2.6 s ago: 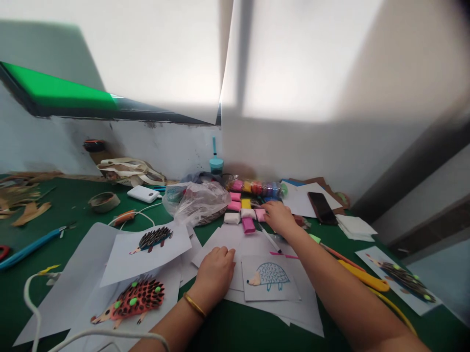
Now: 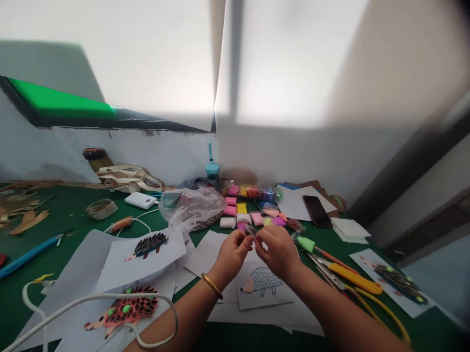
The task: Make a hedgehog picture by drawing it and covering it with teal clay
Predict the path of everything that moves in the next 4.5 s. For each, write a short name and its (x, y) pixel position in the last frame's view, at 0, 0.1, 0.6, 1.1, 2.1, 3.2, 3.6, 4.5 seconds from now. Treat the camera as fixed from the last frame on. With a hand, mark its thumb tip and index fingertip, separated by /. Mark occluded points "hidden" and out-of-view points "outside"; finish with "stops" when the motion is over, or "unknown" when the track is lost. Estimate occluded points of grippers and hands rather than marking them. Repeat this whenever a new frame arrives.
black clay packet: (251, 232) (256, 237) (248, 246) (252, 254) (258, 257) stops
left hand: (252, 237)/(251, 244) (255, 240)/(251, 249) (245, 249)/(246, 258) (253, 256)/(245, 263) (247, 258)/(245, 260) (249, 258)/(252, 255) (248, 256)/(248, 261) (245, 251)/(245, 258)
right hand: (257, 236)/(259, 243) (257, 250)/(260, 260) (252, 260)/(244, 240) (250, 265)/(248, 245) (253, 264)/(253, 249) (250, 265)/(248, 248) stops

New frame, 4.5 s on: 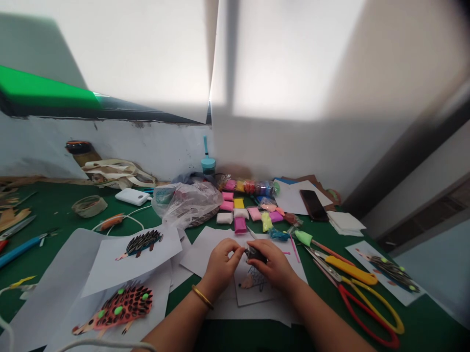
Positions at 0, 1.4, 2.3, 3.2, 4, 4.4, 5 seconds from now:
blue hedgehog drawing on white card: (258, 283) (258, 283) (258, 283) (264, 281) (262, 269) stops
black clay packet: (255, 254) (264, 232) (269, 230) stops
white pen with black tip: (252, 233) (252, 233) (258, 237) (263, 236) stops
left hand: (243, 247)/(243, 254) (229, 235)/(233, 236) (234, 240)/(235, 244) (233, 240)/(235, 246) (242, 251)/(245, 250) (242, 247)/(244, 255) (249, 269)/(251, 268)
right hand: (249, 261)/(246, 243) (263, 234)/(260, 226) (273, 251)/(265, 247) (282, 270)/(266, 262) (281, 263)/(268, 253) stops

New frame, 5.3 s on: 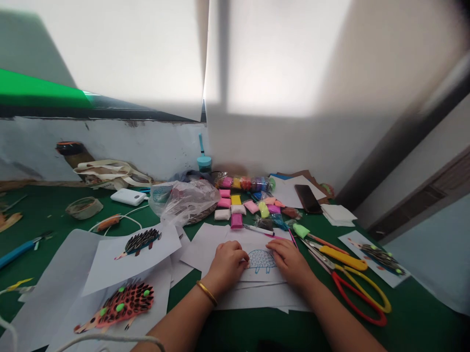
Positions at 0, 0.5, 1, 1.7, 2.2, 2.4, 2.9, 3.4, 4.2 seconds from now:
left hand: (247, 262)/(251, 262) (245, 262)/(251, 265) (240, 259)/(251, 259) (227, 258)/(231, 258) (227, 251)/(230, 251) (229, 248)/(233, 240) (228, 245)/(233, 232) (223, 243)/(229, 230) (231, 241)/(236, 225)

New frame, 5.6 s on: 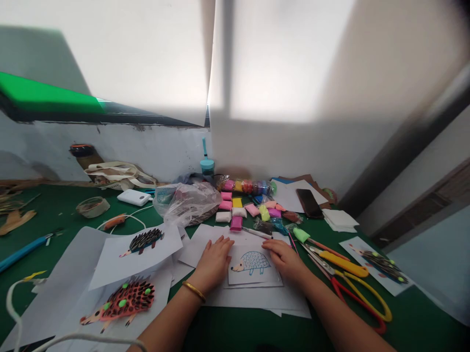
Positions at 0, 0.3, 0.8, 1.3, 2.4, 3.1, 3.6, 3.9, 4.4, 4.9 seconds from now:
teal clay packet: (279, 226) (279, 226) (283, 220) (254, 259) (261, 263) (259, 264) (257, 263) stops
yellow utility knife: (342, 262) (342, 262) (342, 262) (342, 262) (342, 262) (326, 251) (316, 244) (323, 247) stops
red-handled scissors: (336, 282) (336, 282) (336, 282) (336, 282) (336, 282) (336, 282) (319, 270) stops
yellow-handled scissors: (351, 280) (351, 280) (351, 280) (351, 280) (351, 280) (351, 280) hidden hidden hidden (322, 258)
left hand: (227, 257)/(235, 242) (225, 257)/(233, 242) (227, 254)/(234, 243) (247, 259)/(251, 256) (250, 261)/(246, 266) (248, 256)/(248, 263) (246, 255)/(245, 262) (246, 254)/(246, 260) stops
right hand: (272, 252)/(262, 248) (276, 248)/(268, 244) (286, 226)/(286, 222) (261, 267)/(256, 257) (259, 265)/(256, 259) (318, 261)/(320, 246) (314, 246)/(315, 236) (323, 261)/(320, 255) (321, 261)/(316, 254) (326, 269)/(325, 256)

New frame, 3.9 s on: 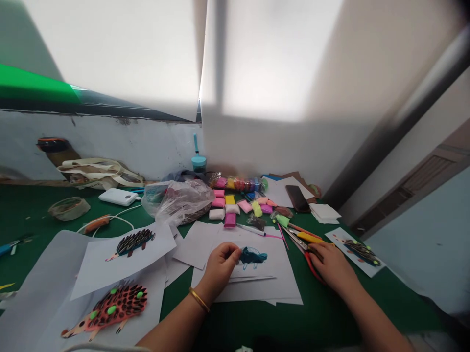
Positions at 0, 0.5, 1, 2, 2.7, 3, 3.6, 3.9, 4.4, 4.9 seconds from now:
teal clay packet: (253, 256) (252, 255) (251, 255) (251, 255) (250, 254) (251, 255) (250, 255) (249, 254) (247, 251) (221, 234)
yellow utility knife: (308, 238) (308, 238) (308, 238) (311, 236) (296, 213) stops
red-handled scissors: (310, 258) (308, 257) (309, 258) (310, 260) (310, 260) (308, 259) (304, 252) (297, 243) stops
yellow-handled scissors: hidden hidden (311, 249) (321, 257) (321, 257) (307, 246) (309, 245) (310, 245) stops
light green clay packet: (283, 220) (283, 220) (283, 220) (283, 220) (283, 220) (283, 220) (283, 220) (282, 217) (270, 210) (270, 214)
left hand: (242, 250)/(241, 255) (241, 249)/(241, 254) (241, 249)/(241, 253) (240, 249)/(240, 254) (239, 248)/(239, 254) (240, 248)/(240, 253) (239, 248)/(239, 253) (238, 247)/(238, 253) (237, 246)/(237, 250) (216, 230)/(217, 233)
right hand: (311, 252)/(309, 247) (309, 252)/(305, 246) (314, 259)/(313, 247) (319, 241)/(318, 238) (303, 219)/(301, 212) (301, 250)/(304, 247) (295, 232)/(296, 228) (286, 220)/(285, 212) (279, 216)/(274, 208) (276, 223)/(274, 223)

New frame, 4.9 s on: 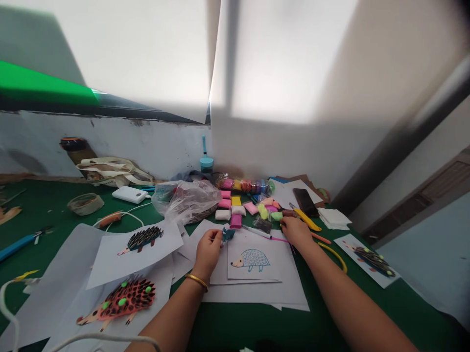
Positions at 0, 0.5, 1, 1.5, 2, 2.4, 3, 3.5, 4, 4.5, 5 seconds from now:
teal clay packet: (228, 234) (226, 238) (224, 234) (224, 234) (224, 234) (224, 234) (224, 234) (226, 235) (231, 234) (247, 242) (248, 246)
small yellow-green clay ball: hidden (263, 233) (244, 244) (242, 247) (238, 251) (236, 239) (255, 236) (269, 234) (262, 239) hidden hidden
left hand: (223, 230)/(223, 233) (214, 228)/(220, 230) (247, 252)/(247, 239) (244, 250)/(246, 249) (239, 252)/(240, 256) (235, 241)/(238, 234) (245, 252)/(244, 261) (223, 243)/(221, 232) (229, 242)/(228, 226) (245, 250)/(238, 228) (247, 252)/(245, 236)
right hand: (283, 226)/(281, 226) (266, 233)/(263, 234) (246, 241)/(245, 245) (244, 244)/(243, 249) (250, 244)/(251, 248) (285, 233)/(278, 233) (242, 257)/(238, 257) (271, 235)/(268, 235) (268, 234)/(264, 231) (251, 246)/(248, 241) (249, 251)/(245, 243)

